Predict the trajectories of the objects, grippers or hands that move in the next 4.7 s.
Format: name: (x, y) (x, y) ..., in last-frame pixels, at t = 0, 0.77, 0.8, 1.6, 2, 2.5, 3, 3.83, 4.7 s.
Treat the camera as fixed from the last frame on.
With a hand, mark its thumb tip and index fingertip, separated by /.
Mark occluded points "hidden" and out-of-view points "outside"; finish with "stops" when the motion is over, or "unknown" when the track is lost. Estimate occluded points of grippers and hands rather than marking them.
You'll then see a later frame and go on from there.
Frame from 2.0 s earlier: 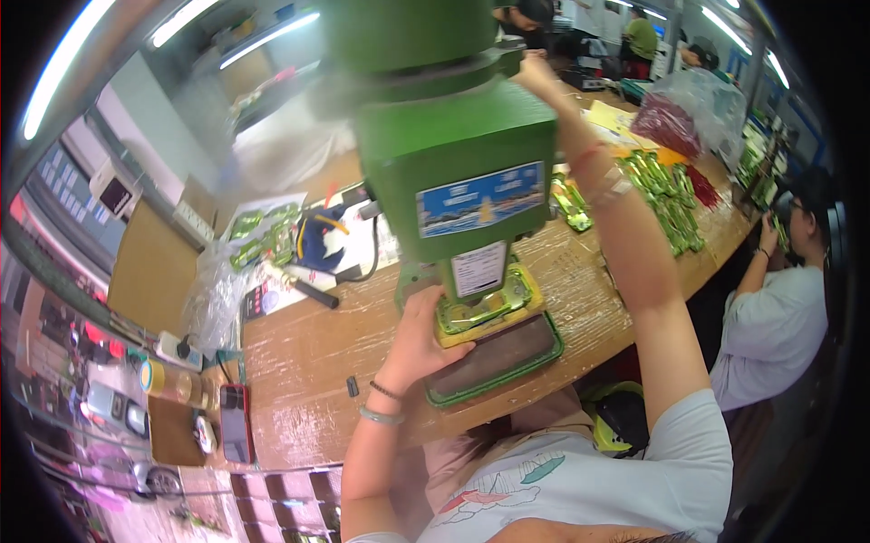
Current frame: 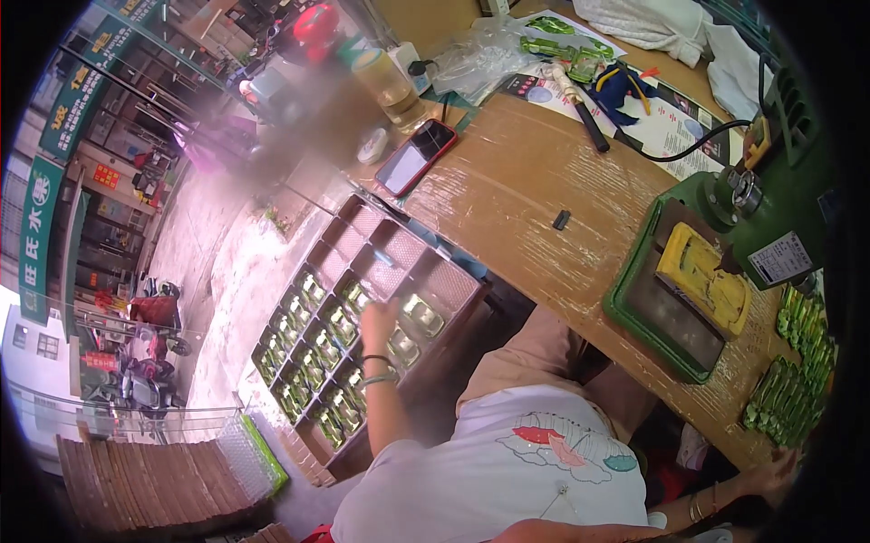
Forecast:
yellow fixture block: (704, 280) (704, 280) (704, 280) (698, 288) (697, 291) (700, 299) stops
shiny green toy car shell: (364, 299) (623, 342) (629, 343) (710, 275) (707, 278) stops
left hand: (397, 299)/(389, 315) (571, 351)/(586, 335) (581, 366)/(600, 350) (675, 270)/(692, 234) (679, 291)/(704, 246) (669, 297)/(700, 234) stops

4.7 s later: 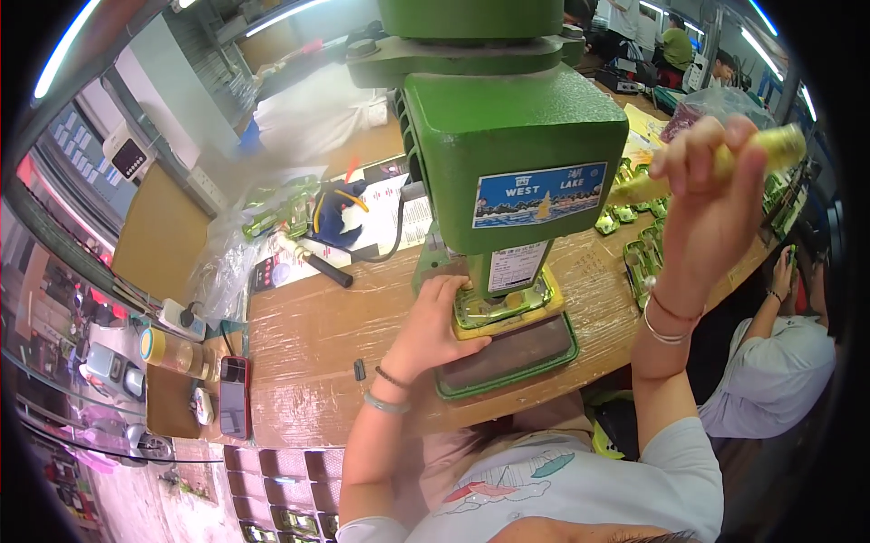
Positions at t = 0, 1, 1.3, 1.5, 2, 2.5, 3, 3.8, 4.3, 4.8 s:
yellow fixture block: (510, 316) (502, 320) (501, 319) (501, 318) (491, 306) stops
yellow-wrapped press lever: (710, 166) (705, 250) (704, 263) (686, 296) (560, 49) hidden hidden hidden hidden hidden
shiny green toy car shell: (503, 303) (494, 307) (494, 305) (494, 305) (491, 304) (490, 305) (627, 271) (741, 248) hidden hidden
left hand: (484, 339)/(466, 281) (473, 341)/(459, 282) (473, 339)/(458, 281) (472, 339)/(457, 281) (424, 310)/(416, 281) (359, 296)/(378, 285) (348, 293)/(368, 286) (386, 226)/(385, 222) (256, 492)/(251, 490) (290, 513)/(295, 525)
right hand: (764, 153)/(722, 132) (775, 292)/(745, 245) (768, 313)/(742, 265) (736, 377)/(724, 322) (553, 18)/(536, 38) (526, 271)/(537, 268) (649, 254)/(647, 246) (731, 252)/(730, 255) (728, 258)/(731, 248) unknown

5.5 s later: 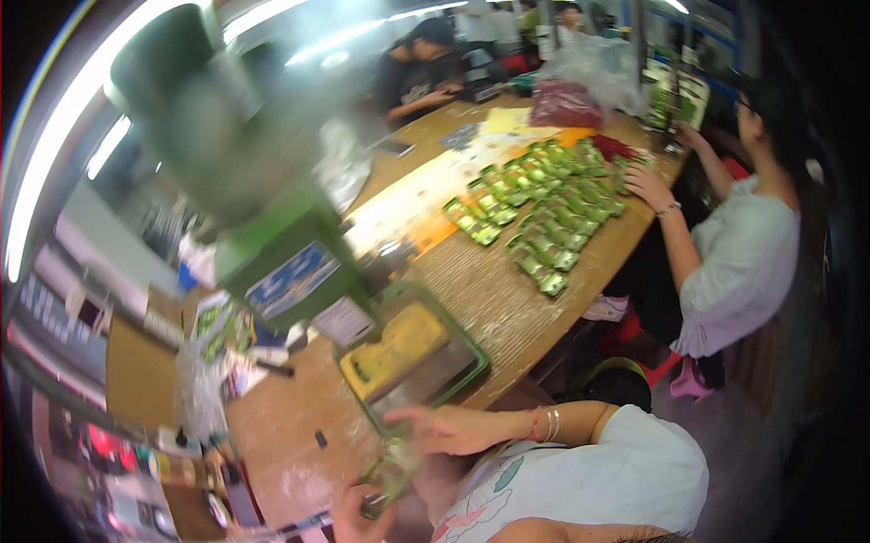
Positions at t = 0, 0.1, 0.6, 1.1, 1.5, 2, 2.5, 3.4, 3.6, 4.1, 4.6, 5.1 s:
yellow fixture block: (394, 350) (394, 350) (394, 350) (405, 351) (408, 356) stops
yellow-wrapped press lever: hidden hidden hidden hidden hidden hidden hidden (422, 143) (448, 173) (477, 225) (491, 257) (475, 213)
shiny green toy car shell: (389, 475) (409, 452) (326, 393) (393, 344) (398, 348) stops
left hand: (391, 503)/(374, 487) (404, 482)/(386, 456) (328, 417)/(298, 390) (389, 375)/(364, 338) (395, 379)/(368, 341) (399, 381)/(369, 341) (405, 384)/(391, 363) (398, 382)/(363, 338) stops
right hand: (420, 442)/(395, 421) (422, 435)/(401, 422) (463, 373)/(449, 367) (427, 315)/(435, 307) (427, 315)/(438, 308) (426, 253)/(415, 244) (446, 233)/(440, 230) (431, 82)/(396, 93) (484, 116)/(442, 124) (545, 207)/(501, 183) (571, 280)/(525, 237) (532, 190)/(494, 180)

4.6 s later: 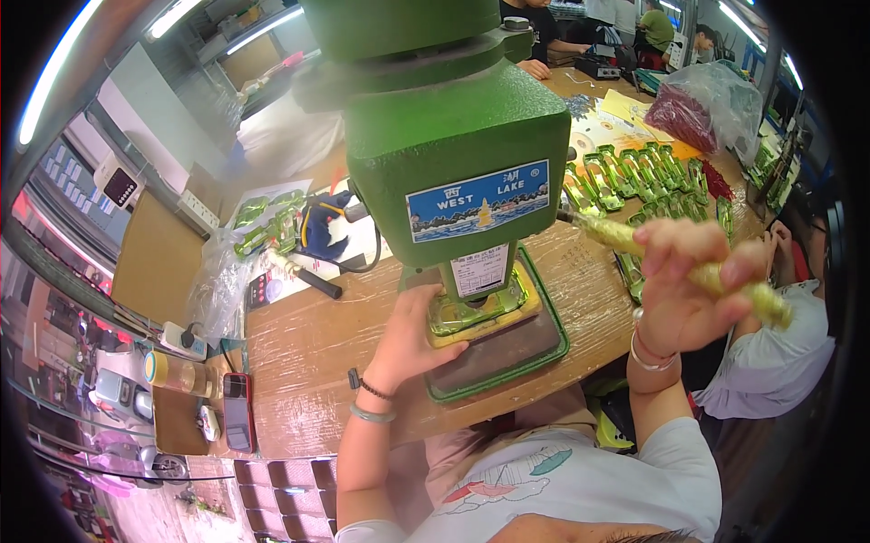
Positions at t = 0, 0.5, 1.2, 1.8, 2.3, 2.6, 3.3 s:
yellow-wrapped press lever: (684, 263) (690, 212) (686, 176) (688, 190) (685, 205) (689, 212) (664, 305)
right hand: (753, 324)/(720, 259) (759, 225)/(717, 189) (755, 164)/(703, 140) (763, 189)/(711, 153) (761, 211)/(716, 174) (765, 223)/(720, 181) (716, 378)/(702, 321)

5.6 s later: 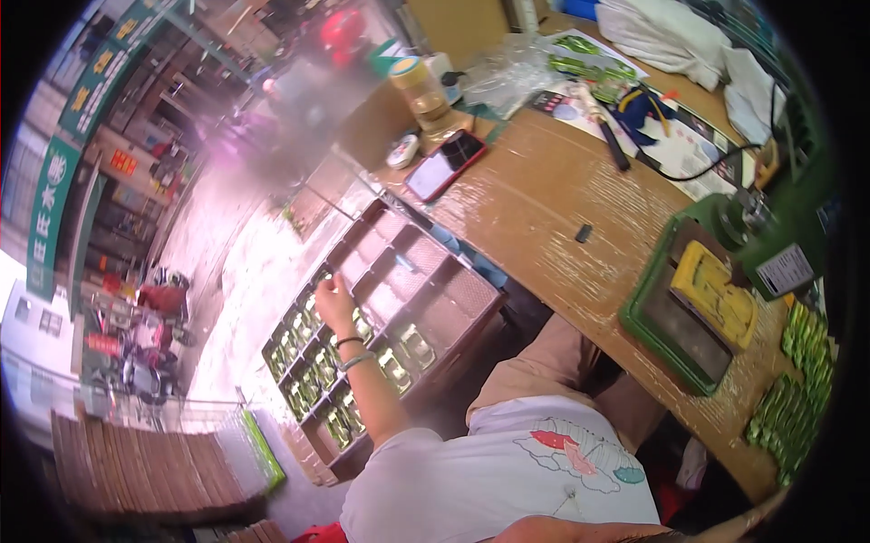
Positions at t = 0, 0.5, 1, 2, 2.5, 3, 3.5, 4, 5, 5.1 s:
yellow fixture block: (714, 295) (714, 295) (714, 295) (704, 307) (710, 316) (714, 314) (712, 316) (713, 315) (703, 311) (703, 311)
shiny green toy car shell: (328, 284) (333, 299) (627, 239) (713, 294) (718, 301) (721, 299) (719, 301) (720, 301) (710, 296) (710, 296)
left hand: (341, 275)/(337, 284) (350, 307)/(344, 310) (598, 258)/(595, 232) (687, 305)/(718, 257) (682, 315)/(715, 251) (686, 312)/(719, 247) (686, 312)/(718, 249) (687, 314)/(719, 250) (676, 304)/(705, 252) (676, 304)/(705, 252)

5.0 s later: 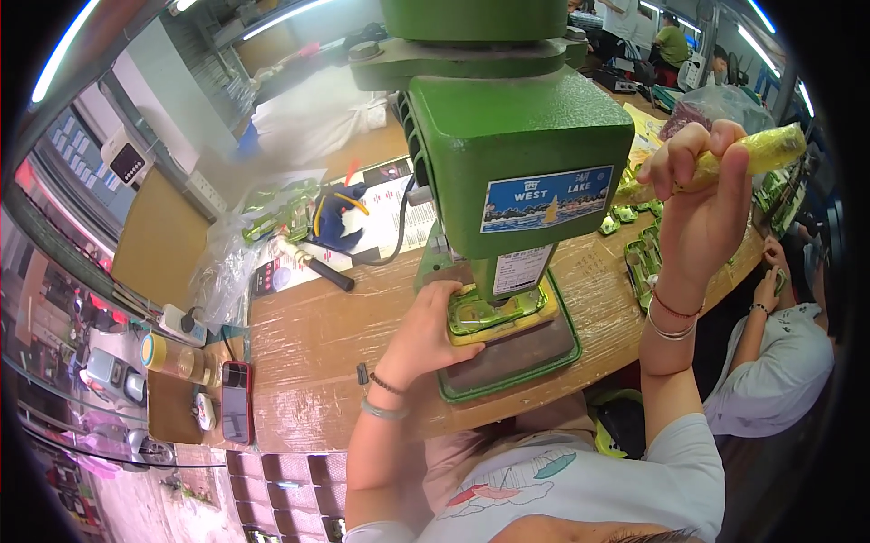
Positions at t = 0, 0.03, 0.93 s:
yellow-wrapped press lever: (710, 166) (709, 170) (712, 225)
right hand: (745, 151)/(708, 144) (746, 154)/(709, 147) (771, 234)/(733, 208)

